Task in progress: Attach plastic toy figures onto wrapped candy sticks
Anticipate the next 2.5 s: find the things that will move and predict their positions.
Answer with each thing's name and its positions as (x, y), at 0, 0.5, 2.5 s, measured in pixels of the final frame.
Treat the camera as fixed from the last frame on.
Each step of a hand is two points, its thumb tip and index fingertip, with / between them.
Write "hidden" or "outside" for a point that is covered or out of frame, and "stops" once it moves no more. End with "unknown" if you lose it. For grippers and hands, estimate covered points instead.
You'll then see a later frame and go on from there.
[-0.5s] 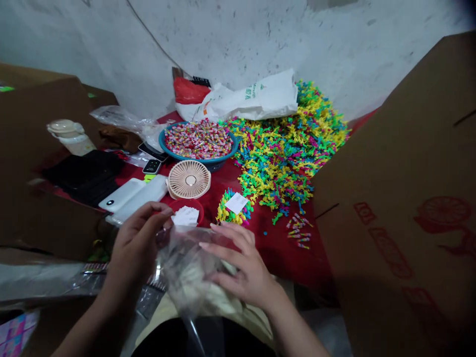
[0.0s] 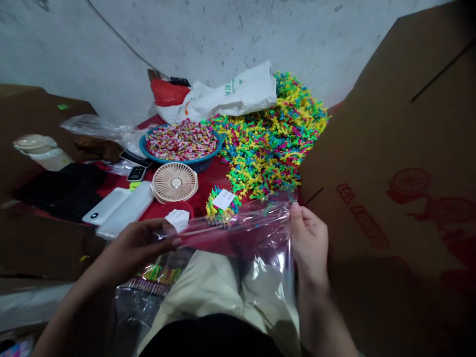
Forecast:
clear plastic bag: (249, 248) (261, 241) (253, 246)
left hand: (184, 244)/(178, 242) (175, 215)/(179, 225) (209, 198)/(208, 210)
right hand: (292, 205)/(287, 222) (351, 217)/(321, 229) (226, 188)/(230, 192)

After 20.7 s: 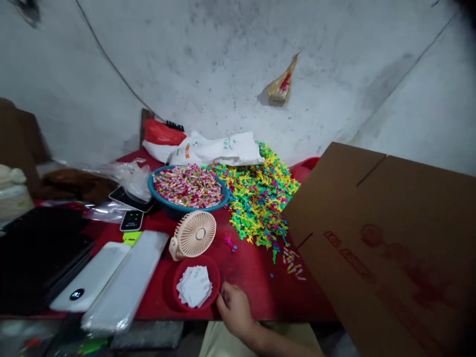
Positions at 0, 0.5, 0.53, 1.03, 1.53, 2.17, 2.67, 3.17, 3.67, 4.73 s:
pile of colorful plastic toy figures: (258, 193) (258, 193) (258, 193) (258, 193) (259, 191) (244, 190) (242, 192) (245, 187) (248, 187) (256, 188)
right hand: (219, 295)/(222, 302) (228, 311)/(235, 311) (231, 311)/(237, 311) (289, 283)/(285, 274) (296, 243)/(299, 233) (254, 211)/(260, 208) (266, 206)/(268, 205) (263, 204)/(264, 203) (254, 226)/(264, 214) (266, 226)/(268, 224)

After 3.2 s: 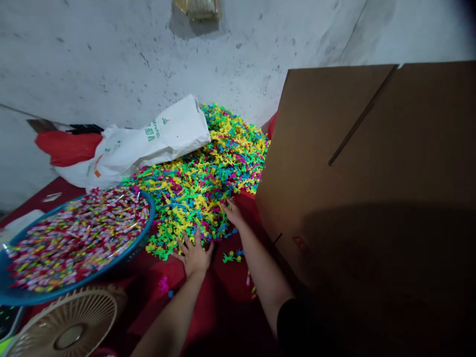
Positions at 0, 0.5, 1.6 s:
left hand: (210, 241)/(195, 229) (209, 240)/(192, 228) (171, 278)/(148, 260)
right hand: (220, 206)/(225, 200) (214, 240)/(226, 217) (214, 251)/(225, 237)

